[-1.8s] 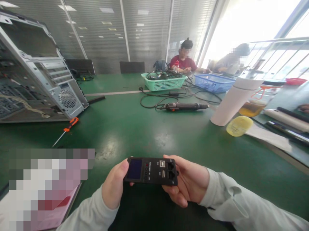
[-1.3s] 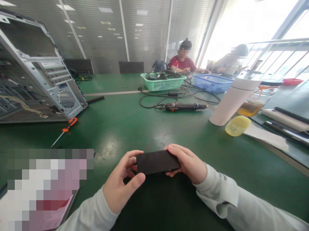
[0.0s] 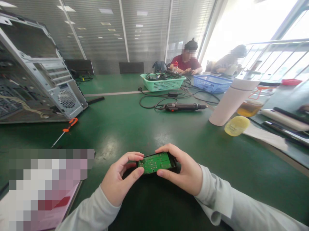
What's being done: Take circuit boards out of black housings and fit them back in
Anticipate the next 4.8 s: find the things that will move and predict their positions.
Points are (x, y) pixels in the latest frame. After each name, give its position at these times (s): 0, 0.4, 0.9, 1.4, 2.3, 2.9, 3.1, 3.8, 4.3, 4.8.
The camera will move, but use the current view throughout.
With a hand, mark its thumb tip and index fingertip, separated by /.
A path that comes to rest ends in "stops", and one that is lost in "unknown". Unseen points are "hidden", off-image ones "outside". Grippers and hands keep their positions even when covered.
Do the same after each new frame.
black plastic housing: (159, 164) (160, 165) (162, 170) (164, 173) (166, 145) (165, 147) (166, 146) (232, 162) (299, 179) (299, 179)
green circuit board with display: (155, 163) (154, 164) (154, 169) (151, 170) (134, 149) (133, 148) (133, 149) (132, 148) (139, 155) (139, 159)
left hand: (141, 167)/(142, 162) (141, 164)/(142, 160) (146, 175)/(148, 165) (146, 176)/(146, 167) (129, 155)/(138, 156) (133, 156)/(138, 154) (133, 156)/(138, 155) (132, 155)/(137, 154) (132, 153)/(139, 161) (132, 153)/(141, 161)
right hand: (157, 171)/(156, 154) (156, 171)/(157, 154) (158, 177)/(159, 162) (157, 182)/(156, 149) (171, 136)/(167, 145) (168, 142)/(158, 155) (167, 146)/(164, 151) unknown

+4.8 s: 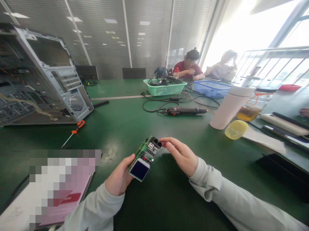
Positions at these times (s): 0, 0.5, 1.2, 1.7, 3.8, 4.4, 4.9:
black plastic housing: (283, 172) (283, 172) (283, 172) (283, 172) (283, 172) (232, 161) (206, 155)
green circuit board with display: (145, 158) (153, 164) (153, 166) (154, 164) hidden hidden (205, 153)
left hand: (139, 153)/(147, 161) (153, 170)/(149, 161) (149, 172)/(149, 157) (149, 172)/(149, 158) (145, 170)/(149, 160) stops
right hand: (166, 143)/(159, 142) (160, 164)/(153, 150) (157, 172)/(153, 159) (154, 171)/(154, 157) unknown

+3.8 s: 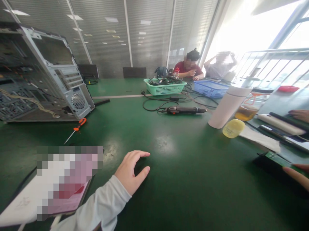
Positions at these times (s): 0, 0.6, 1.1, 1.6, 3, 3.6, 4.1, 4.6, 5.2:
black plastic housing: (281, 172) (239, 160) (204, 151) (154, 154) (159, 161) (158, 156) (160, 158) (163, 161) (164, 166)
green circuit board with display: hidden hidden (202, 149) (153, 155) hidden (156, 158) (157, 160) (158, 161) (157, 167)
left hand: (145, 166)/(149, 156) (145, 166)/(149, 157) (145, 165)/(147, 151) (147, 165)/(144, 150) (141, 156)/(146, 156) (146, 166)/(145, 152) (146, 162)/(145, 160) (147, 162)/(146, 160) (155, 176)/(155, 168)

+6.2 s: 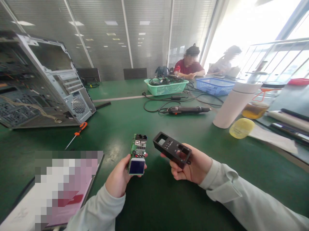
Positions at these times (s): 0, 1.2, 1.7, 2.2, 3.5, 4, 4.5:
black plastic housing: (172, 150) hidden outside outside outside hidden hidden
green circuit board with display: (138, 155) (137, 152) (140, 155) (155, 162) hidden hidden hidden
left hand: (132, 153)/(144, 156) (130, 152)/(142, 153) (134, 153)/(144, 154) (151, 171)/(151, 157) (148, 173)/(154, 159) (147, 172)/(155, 162) (147, 171)/(154, 162)

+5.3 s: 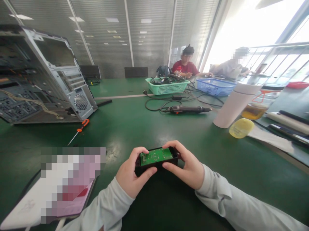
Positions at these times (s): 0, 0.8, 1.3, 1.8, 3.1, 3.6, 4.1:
black plastic housing: (156, 161) (163, 172) (160, 152) (164, 152) (169, 176) (175, 143) (172, 150)
green circuit board with display: (156, 157) (159, 174) (157, 152) (161, 154) (146, 157) (137, 150) (137, 150)
left hand: (152, 166)/(148, 154) (143, 155)/(143, 175) (148, 158)/(147, 147) (150, 160)/(149, 154) (139, 149)/(146, 155) (134, 145)/(144, 150) (137, 147)/(144, 150)
right hand: (164, 162)/(164, 150) (164, 156)/(171, 185) (168, 156)/(165, 148) (165, 160)/(165, 146) (163, 166)/(159, 152) (174, 136)/(169, 143) (171, 143)/(159, 160)

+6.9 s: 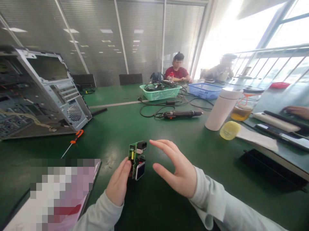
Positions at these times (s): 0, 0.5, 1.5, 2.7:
green circuit board with display: (137, 160) (146, 169) (292, 157) (271, 162)
left hand: (123, 162)/(134, 155) (143, 174)/(141, 162) (142, 172)/(144, 161) (142, 172)/(144, 165)
right hand: (154, 163)/(150, 142) (148, 175)/(143, 155) (283, 162)/(294, 161) (276, 168)/(281, 164)

